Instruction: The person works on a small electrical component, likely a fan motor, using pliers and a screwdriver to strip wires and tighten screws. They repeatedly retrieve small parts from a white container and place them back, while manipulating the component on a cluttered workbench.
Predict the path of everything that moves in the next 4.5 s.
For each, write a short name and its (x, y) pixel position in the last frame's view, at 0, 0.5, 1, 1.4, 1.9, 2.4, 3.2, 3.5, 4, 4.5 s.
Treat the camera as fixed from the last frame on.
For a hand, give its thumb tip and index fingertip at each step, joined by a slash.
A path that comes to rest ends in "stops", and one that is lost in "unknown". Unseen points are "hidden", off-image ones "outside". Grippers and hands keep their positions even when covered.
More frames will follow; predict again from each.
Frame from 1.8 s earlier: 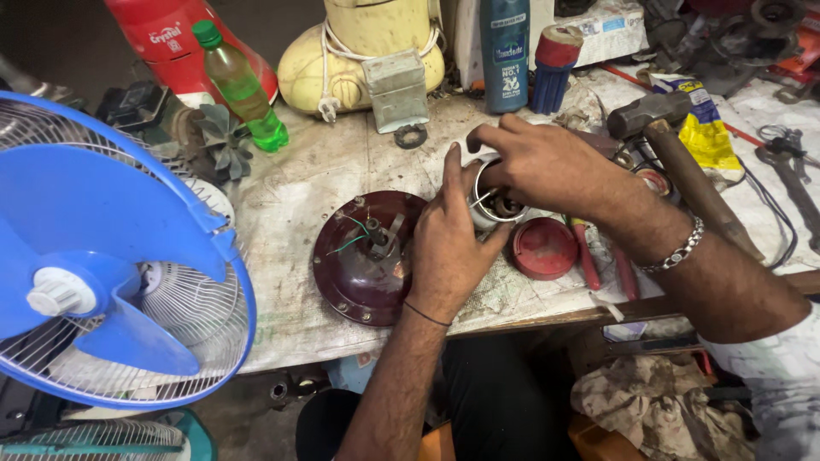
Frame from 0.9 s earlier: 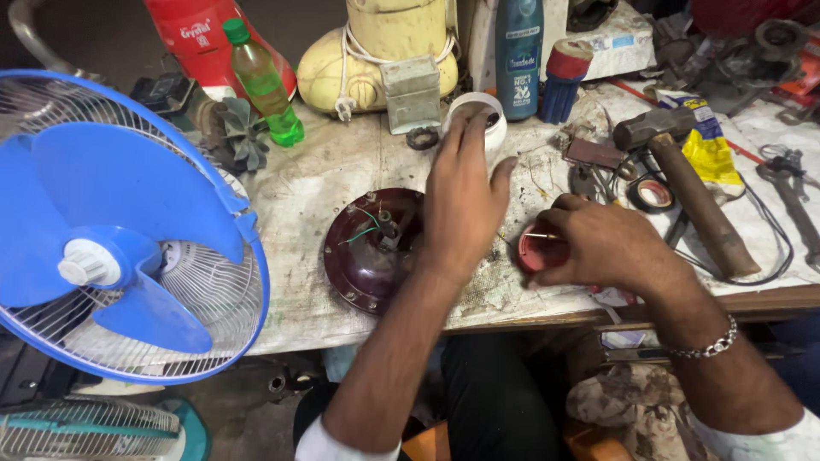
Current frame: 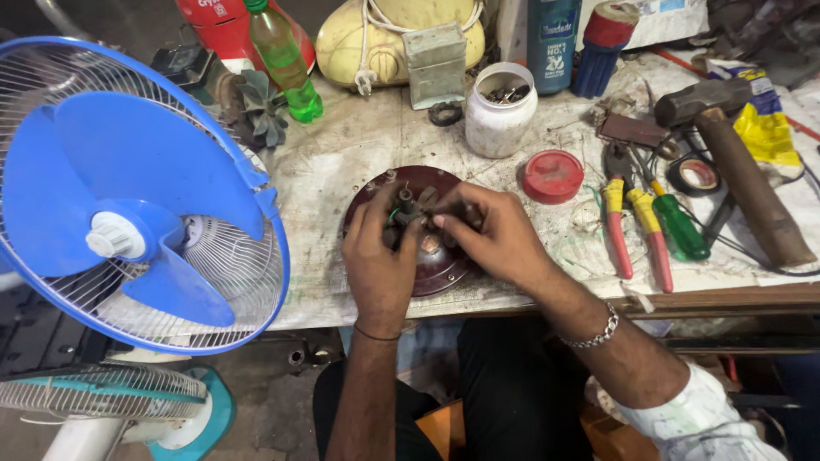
small amber-handled screwdriver: (512, 187) (460, 207) (451, 221) (447, 222) (446, 223) (462, 202) (461, 240) (460, 240) (458, 236) (447, 231)
left hand: (418, 222)/(392, 182) (414, 229)/(386, 193) (416, 233)/(399, 214) (420, 234)/(407, 218) (420, 232)/(394, 200) (423, 223)/(404, 182) (416, 227)/(396, 188) stops
right hand: (438, 223)/(442, 215) (427, 226)/(426, 215) (433, 228)/(435, 213) (435, 226)/(434, 210) (430, 223)/(432, 209) (460, 223)/(453, 194) (465, 254)/(461, 229) (464, 253)/(461, 229) (460, 250)/(473, 234) (455, 240)/(472, 237)

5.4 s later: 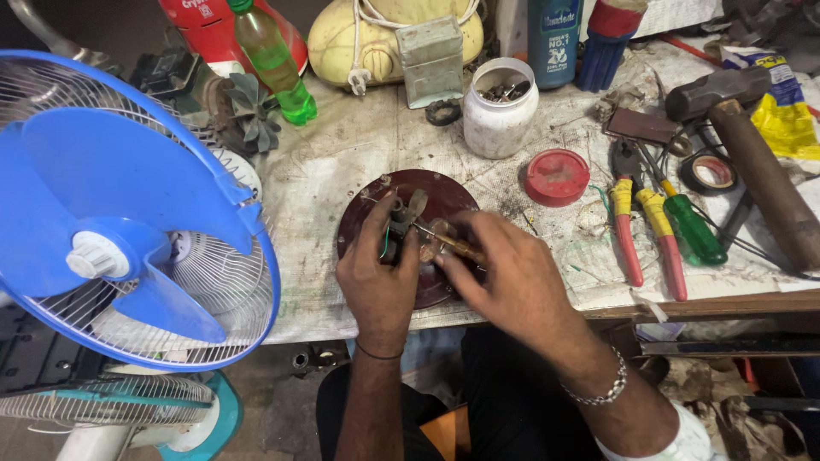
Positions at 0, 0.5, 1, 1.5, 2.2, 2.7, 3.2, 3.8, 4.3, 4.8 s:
white plastic jar of screws: (500, 109) (500, 109) (500, 109) (500, 109) (500, 109) (500, 109) (503, 110) (518, 176) (528, 185) (527, 186)
small amber-handled screwdriver: (451, 243) (452, 247) (445, 237) (453, 232) (441, 221) (505, 181) (522, 113) (543, 203) (578, 227) (585, 232)
left hand: (413, 230)/(390, 194) (410, 235)/(386, 195) (413, 232)/(389, 195) (422, 232)/(389, 192) (418, 237)/(395, 193) (420, 235)/(398, 192) (424, 234)/(401, 188) (458, 238)/(400, 187) (529, 224)/(493, 121) (531, 227)/(486, 123)
right hand: (449, 252)/(457, 230) (450, 261)/(461, 237) (450, 253)/(461, 243) (443, 243)/(447, 226) (428, 231)/(433, 216) (491, 192)/(489, 178) (528, 133)/(521, 108) (560, 222)/(539, 211) (580, 244)/(563, 224) (577, 244)/(568, 220)

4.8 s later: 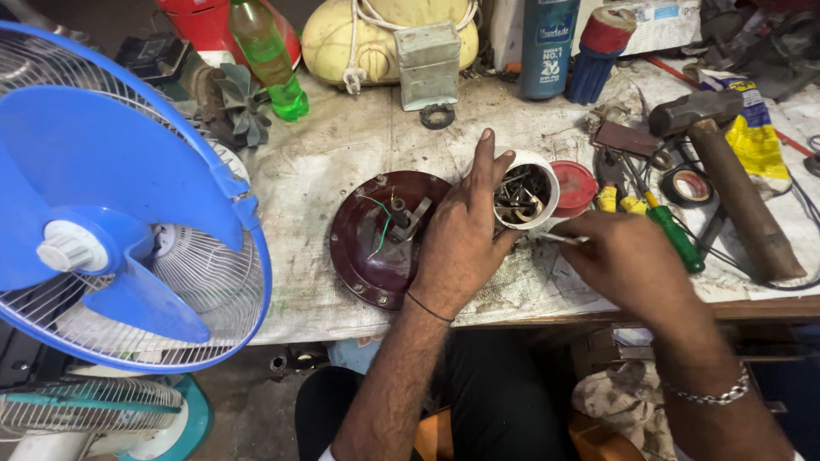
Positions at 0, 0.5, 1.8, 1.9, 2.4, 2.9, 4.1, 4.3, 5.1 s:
white plastic jar of screws: (520, 192) (515, 194) (507, 195) (507, 187) (509, 184) (505, 185) (495, 151) (500, 115) (503, 122)
small amber-handled screwdriver: (570, 239) (520, 199) (505, 183) (506, 180) (510, 176) (516, 179) (648, 171) (621, 186) (482, 218)
left hand: (519, 233)/(482, 129) (514, 235)/(477, 132) (502, 233)/(463, 129) (501, 232)/(465, 129) (507, 226)/(462, 128) (510, 221)/(453, 126) (498, 152)/(494, 130) (505, 123)/(496, 100) (418, 238)/(393, 213)
right hand: (563, 251)/(554, 227) (523, 215)/(523, 193) (511, 201)/(523, 183) (516, 199)/(524, 181) (518, 192)/(526, 177) (510, 199)/(513, 185) (588, 179)/(582, 162) (568, 187)/(567, 176) (450, 229)/(446, 221)

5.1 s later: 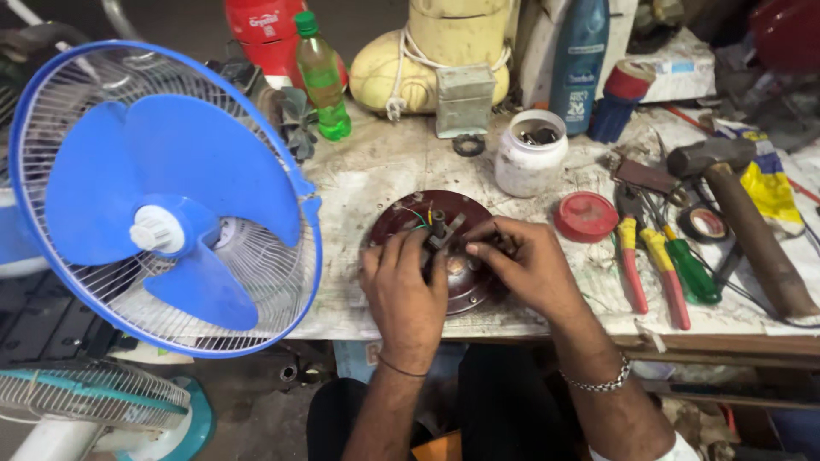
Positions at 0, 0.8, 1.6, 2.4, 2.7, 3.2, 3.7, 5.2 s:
small amber-handled screwdriver: (505, 241) (506, 232) (484, 250) (481, 262) (473, 262) (472, 258) (473, 258) (457, 237)
left hand: (443, 255)/(423, 229) (446, 248)/(429, 230) (441, 251)/(428, 236) (442, 247)/(425, 213) (439, 248)/(422, 213) (441, 249)/(421, 219) (441, 249)/(419, 223) (435, 253)/(411, 228)
right hand: (474, 249)/(470, 241) (466, 243)/(479, 217) (454, 245)/(460, 234) (490, 281)/(488, 248) (481, 284)/(474, 251) (477, 273)/(480, 251) (481, 270)/(484, 230) (450, 253)/(459, 241)

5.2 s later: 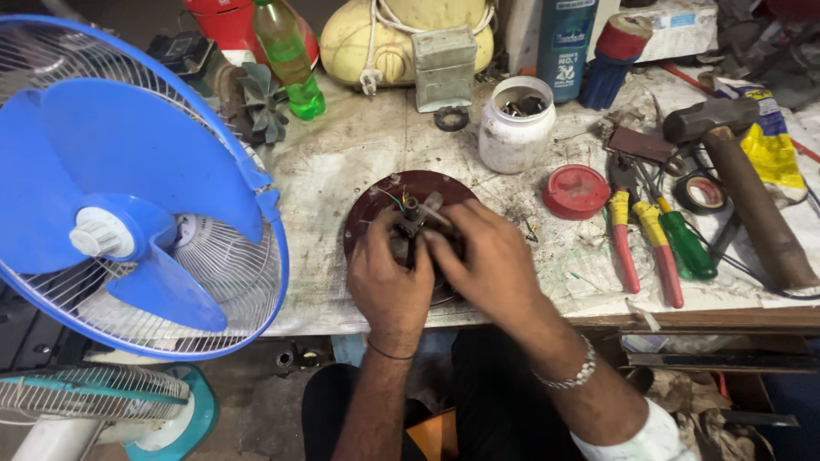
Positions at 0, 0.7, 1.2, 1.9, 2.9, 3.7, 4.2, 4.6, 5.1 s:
white plastic jar of screws: (516, 125) (516, 125) (516, 125) (516, 125) (523, 143) (535, 192) (537, 195) (536, 194) (525, 185)
small amber-handled screwdriver: (442, 219) (449, 214) (464, 218) (450, 241) (547, 173) (568, 237) (546, 205) (548, 199) (566, 171)
left hand: (421, 236)/(393, 212) (414, 237)/(397, 216) (416, 238)/(397, 217) (414, 234)/(393, 216) (426, 250)/(382, 240) (527, 229)/(492, 139) (530, 232)/(496, 144) (535, 229)/(483, 139) (525, 218)/(457, 136)
right hand: (435, 235)/(444, 223) (424, 232)/(436, 225) (443, 235)/(457, 228) (444, 252)/(443, 234) (535, 183)/(545, 163) (540, 236)/(550, 215) (546, 221)/(544, 204) (549, 220)/(551, 201) (542, 182)/(541, 166)

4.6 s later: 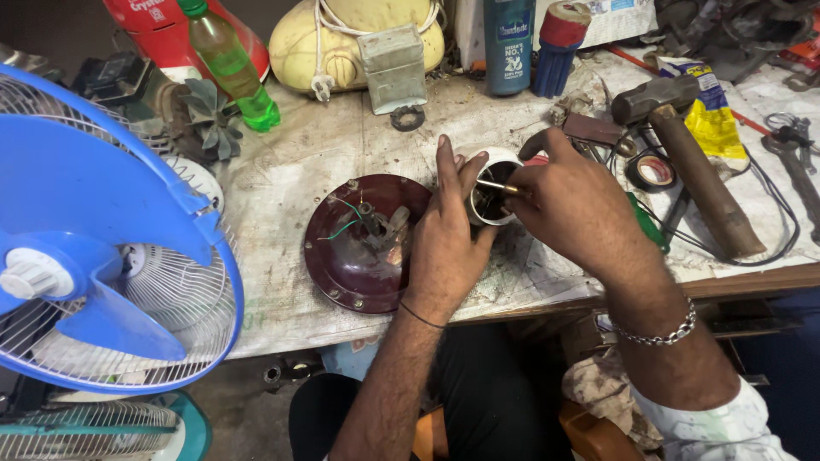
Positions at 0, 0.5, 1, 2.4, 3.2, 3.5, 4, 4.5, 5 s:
white plastic jar of screws: (492, 188) (479, 180) (464, 183) (464, 182) (463, 183) (470, 183) (468, 182) (469, 154) (477, 170)
small amber-handled screwdriver: (510, 190) (523, 161) (464, 179) (469, 181) (460, 182) (461, 171) (459, 164) (548, 129) (577, 130)
left hand: (500, 221)/(437, 137) (489, 211)/(412, 136) (486, 210)/(400, 133) (480, 214)/(394, 139) (484, 208)/(407, 132) (486, 207)/(408, 126) (486, 205)/(406, 127) (480, 192)/(459, 151) (490, 207)/(461, 171)
right hand: (513, 210)/(514, 192) (502, 174)/(499, 158) (483, 183)/(475, 176) (482, 178)/(484, 173) (473, 170)/(475, 153) (468, 185)/(465, 154) (473, 171)/(461, 146) (492, 150)/(484, 134) (532, 149)/(533, 103)

